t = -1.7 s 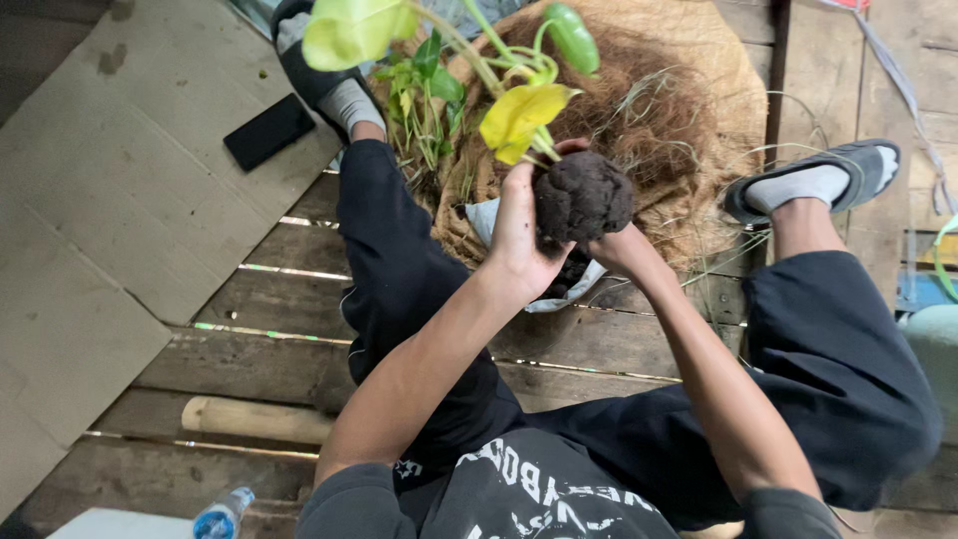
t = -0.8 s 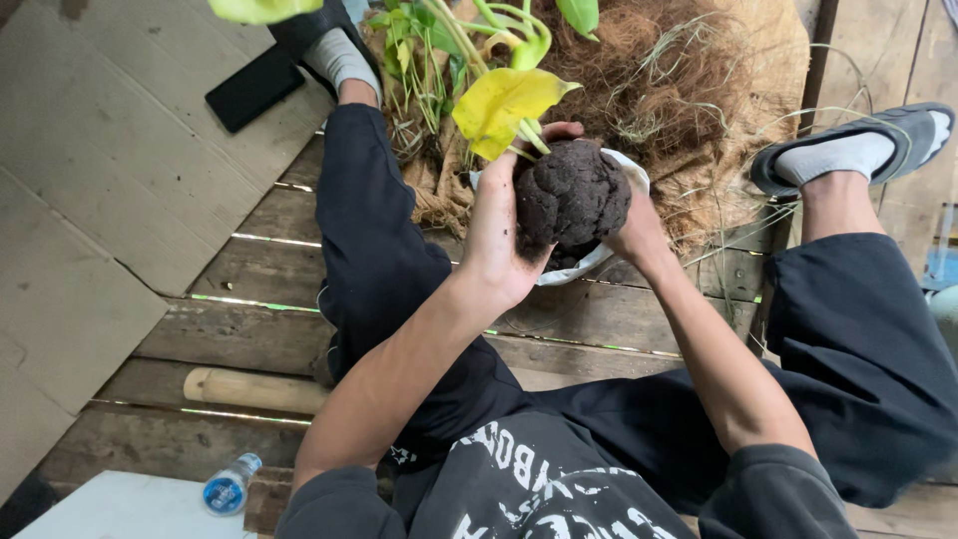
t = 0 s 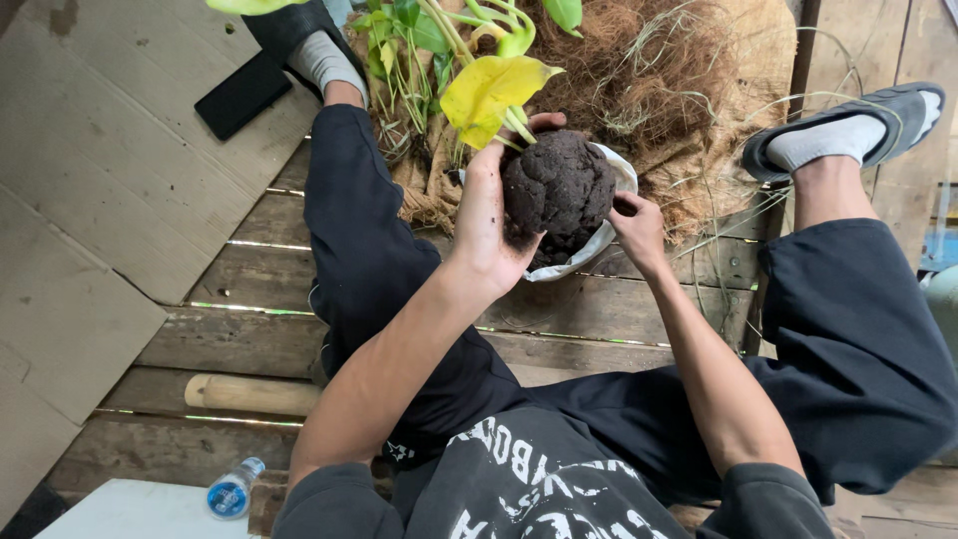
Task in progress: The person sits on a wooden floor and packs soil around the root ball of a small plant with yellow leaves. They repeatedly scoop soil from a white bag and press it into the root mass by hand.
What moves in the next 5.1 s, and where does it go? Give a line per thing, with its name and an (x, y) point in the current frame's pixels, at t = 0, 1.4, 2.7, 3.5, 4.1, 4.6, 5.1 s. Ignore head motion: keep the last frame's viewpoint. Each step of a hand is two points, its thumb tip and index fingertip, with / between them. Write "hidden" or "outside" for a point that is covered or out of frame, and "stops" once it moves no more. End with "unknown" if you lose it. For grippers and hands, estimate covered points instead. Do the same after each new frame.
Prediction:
leafy plant with dark soil root ball: (557, 177) (578, 206) (575, 204) (575, 206) (571, 206) (569, 206) (561, 211)
left hand: (512, 122)/(555, 122) (539, 158)/(578, 158) (544, 153)/(582, 155) (541, 156)/(583, 158) (541, 155)/(583, 157) (541, 151)/(581, 155) (537, 160)/(580, 165)
right hand: (608, 207)/(609, 195) (637, 226)/(638, 195) (618, 223)/(638, 181) (621, 236)/(631, 186) (626, 225)/(624, 192) (620, 235)/(626, 178) (604, 246)/(614, 199)

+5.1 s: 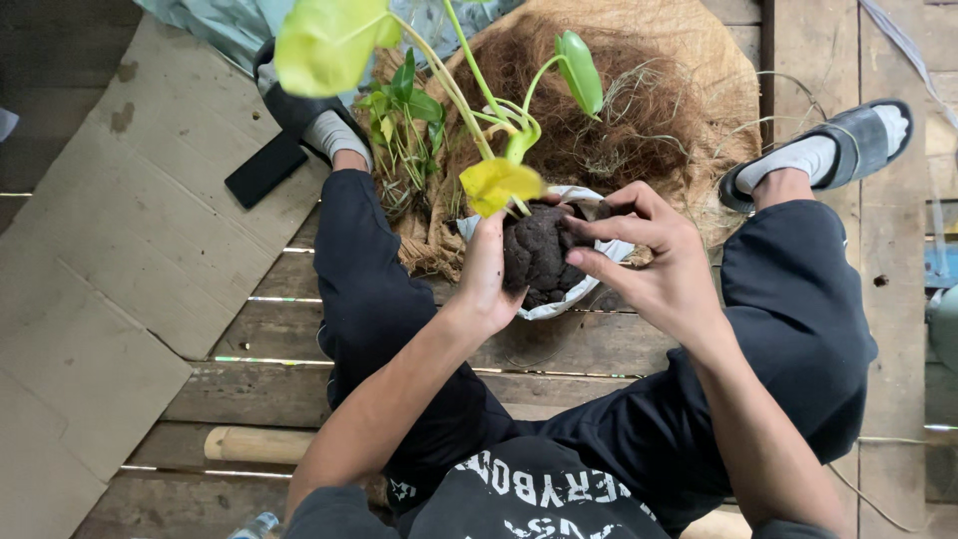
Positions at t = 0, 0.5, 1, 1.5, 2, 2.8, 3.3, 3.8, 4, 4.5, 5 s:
left hand: (513, 196)/(551, 197) (512, 193)/(551, 197) (506, 187)/(542, 195) (511, 192)/(549, 198) (525, 196)/(560, 200) (511, 194)/(553, 196) (515, 191)/(550, 193) (513, 188)/(556, 191) (512, 184)/(555, 187) (507, 181)/(548, 188) (504, 174)/(544, 179)
right hand: (574, 266)/(578, 224) (572, 253)/(577, 223) (586, 240)/(582, 209) (572, 259)/(572, 220) (576, 252)/(588, 236) (581, 247)/(593, 229) (578, 252)/(585, 227) (587, 246)/(586, 212) (594, 240)/(597, 211) stops

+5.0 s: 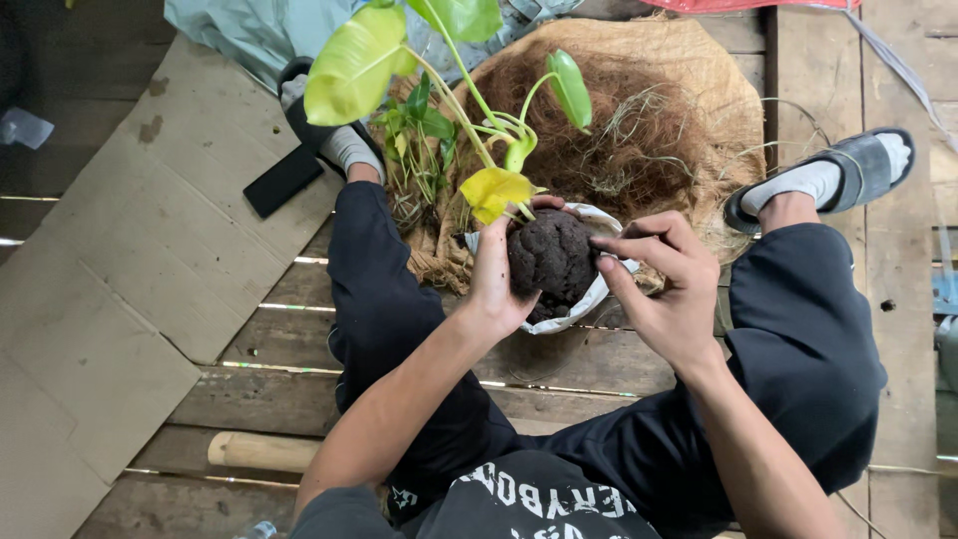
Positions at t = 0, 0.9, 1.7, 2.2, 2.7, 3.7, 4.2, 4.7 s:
leafy plant with dark soil root ball: (549, 246) (555, 263) (550, 286) (546, 275) (541, 294) (536, 282) (538, 279) (533, 274)
left hand: (514, 199)/(552, 204) (533, 214)/(568, 219) (528, 235)/(563, 248) (512, 227)/(551, 237) (513, 224)/(553, 234) (510, 218)/(547, 225) (513, 217)/(548, 224) (503, 213)/(535, 217)
right hand: (603, 262)/(606, 239) (589, 264)/(601, 246) (647, 278)/(659, 243) (611, 307)/(628, 280) (607, 315)/(611, 294) (575, 324)/(584, 287) (565, 316)/(574, 281) (571, 306)/(578, 277)

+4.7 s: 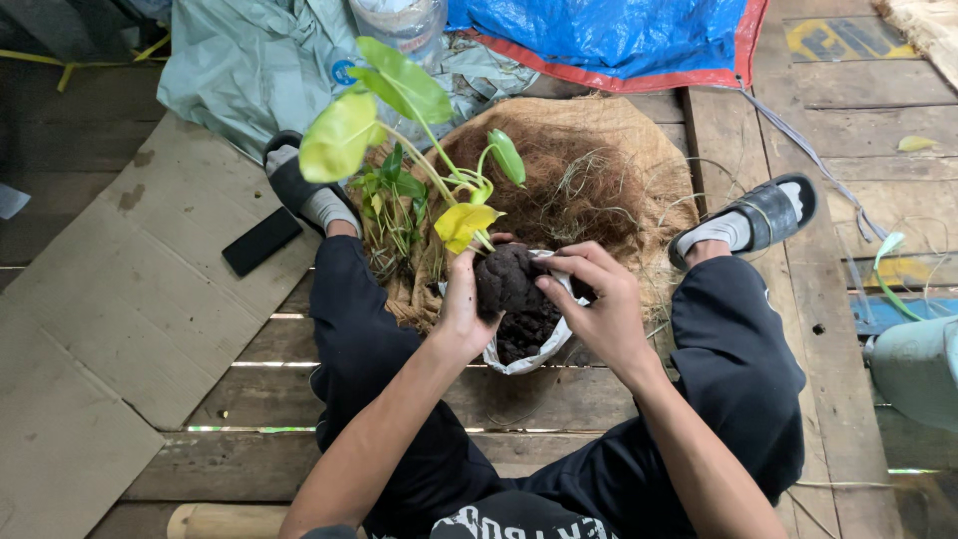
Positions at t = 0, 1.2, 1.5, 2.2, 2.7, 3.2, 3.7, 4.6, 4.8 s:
leafy plant with dark soil root ball: (509, 274) (545, 270) (565, 264) (571, 265) (575, 268) (575, 278) (568, 293) (557, 266) (547, 240)
left hand: (480, 238)/(505, 239) (516, 252)/(538, 245) (571, 266)/(566, 245) (569, 258)/(572, 239) (574, 261)/(574, 239) (578, 274)/(580, 250) (567, 290)/(570, 260) (556, 264)/(562, 235) (543, 232)/(551, 206)
right hand: (542, 284)/(543, 257) (582, 254)/(556, 232) (603, 257)/(578, 224) (608, 265)/(602, 241) (608, 266)/(613, 250) (612, 296)/(616, 270) (618, 312)/(614, 284) (604, 280)/(605, 258) (593, 250)/(588, 231)

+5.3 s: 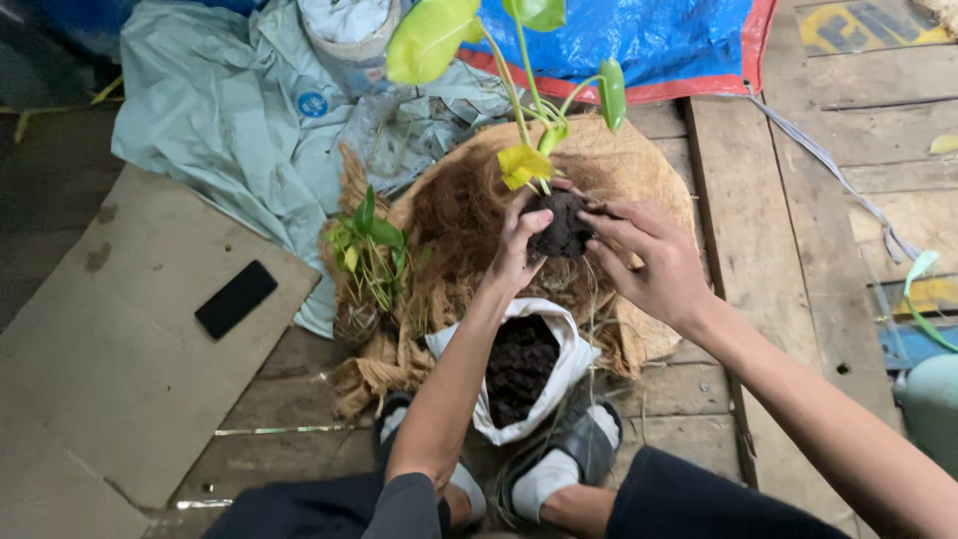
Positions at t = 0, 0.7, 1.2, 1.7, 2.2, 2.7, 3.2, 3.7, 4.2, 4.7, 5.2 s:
leafy plant with dark soil root ball: (557, 217) (585, 140) (594, 146) (550, 231) (546, 234) (551, 231) (559, 234) (559, 229) (526, 236) (512, 232) (529, 250)
left hand: (544, 216)/(566, 187) (574, 112)/(602, 115) (582, 103)/(606, 110) (550, 211)/(550, 194) (557, 226)/(553, 205) (550, 220)/(551, 194) (569, 227)/(563, 196) (569, 224)/(561, 194) (517, 227)/(515, 199) (506, 228)/(507, 198) (518, 247)/(533, 223)
right hand: (593, 246)/(587, 216) (640, 184)/(642, 133) (662, 229)/(674, 154) (585, 250)/(589, 208) (584, 262)/(586, 222) (578, 278)/(588, 219) (592, 257)/(605, 224) (610, 233)/(600, 217) (554, 263)/(554, 210) (551, 256)/(549, 221) (574, 242)/(572, 230)

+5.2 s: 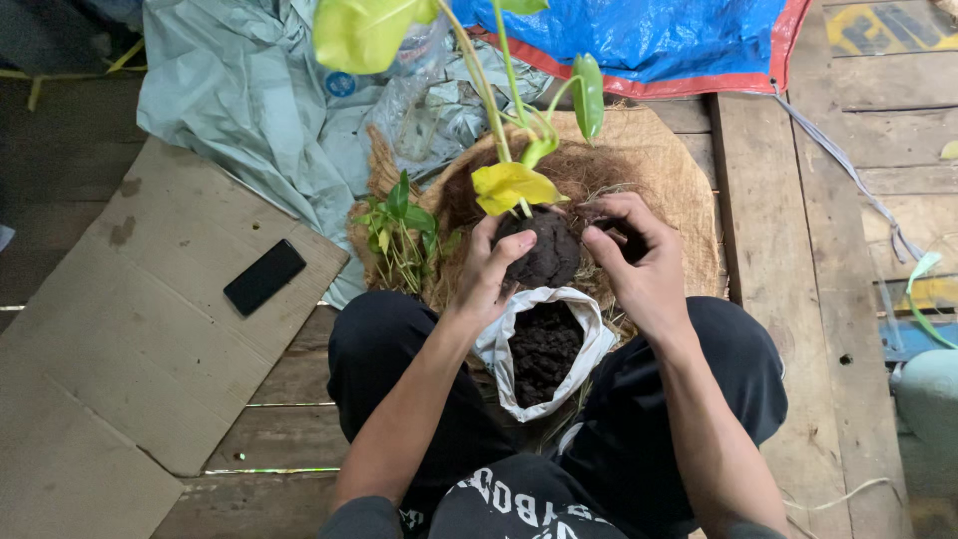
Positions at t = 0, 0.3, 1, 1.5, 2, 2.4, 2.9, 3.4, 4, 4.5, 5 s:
leafy plant with dark soil root ball: (539, 243) (547, 251) (543, 246) (549, 246) (545, 238) (526, 229) (525, 226) (522, 224) (529, 224) (532, 228) (539, 228)
left hand: (527, 239)/(544, 212) (542, 248)/(551, 217) (538, 239)/(554, 210) (548, 243)/(557, 209) (535, 231)/(550, 204) (515, 213)/(525, 188) (521, 220)/(523, 189) (511, 211)/(510, 183) (520, 220)/(522, 186) (527, 226)/(528, 194) (523, 221)/(536, 187)
right hand: (587, 236)/(586, 222) (583, 236)/(590, 234) (611, 217)/(605, 205) (597, 223)/(599, 221) (627, 214)/(641, 190) (594, 231)/(616, 198) (548, 266)/(572, 201) (564, 254)/(583, 190) (600, 222)/(608, 191) (574, 252)/(582, 211) (576, 249)/(587, 212)

